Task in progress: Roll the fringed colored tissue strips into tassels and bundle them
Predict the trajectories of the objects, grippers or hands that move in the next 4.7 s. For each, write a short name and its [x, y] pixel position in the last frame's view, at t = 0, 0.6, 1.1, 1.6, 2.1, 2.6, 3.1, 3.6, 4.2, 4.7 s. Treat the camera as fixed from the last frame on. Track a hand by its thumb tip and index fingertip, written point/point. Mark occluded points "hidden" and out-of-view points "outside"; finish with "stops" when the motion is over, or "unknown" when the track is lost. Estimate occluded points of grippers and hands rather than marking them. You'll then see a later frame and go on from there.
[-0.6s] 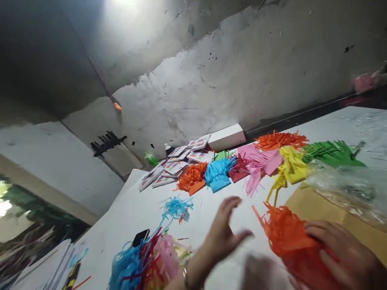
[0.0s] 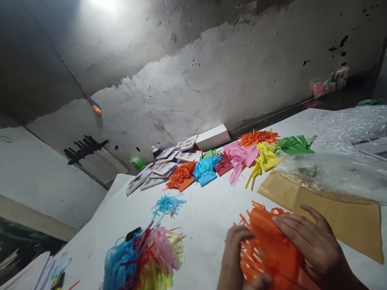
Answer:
orange fringed tissue sheet: [272, 246] [288, 241] [254, 262] [260, 259] [259, 262] [261, 269] [257, 265] [260, 270] [257, 270] [257, 267]
left hand: [264, 260]/[258, 236] outside/[312, 265] [214, 265]/[210, 245] [264, 287]/[266, 281] [259, 288]/[264, 287] [242, 252]/[244, 263] [240, 249]/[241, 255] [252, 271]/[257, 274] [240, 261]/[242, 271] [247, 264]/[253, 268]
right hand: [296, 233]/[272, 224] [311, 207]/[290, 200] [283, 269]/[266, 265] [291, 282]/[276, 274] [285, 282]/[270, 283] [271, 241]/[272, 254] [269, 261]/[259, 261] [275, 270]/[268, 274] [269, 250]/[265, 260] [264, 263]/[262, 272]

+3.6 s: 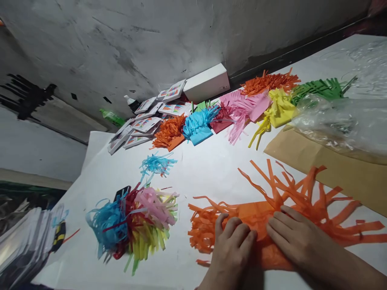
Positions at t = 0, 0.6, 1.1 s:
left hand: [253, 234]/[257, 235] [236, 219]/[238, 227] [248, 228]/[254, 230]
right hand: [279, 233]/[268, 233] [275, 216]/[267, 222] [267, 227]/[263, 233]

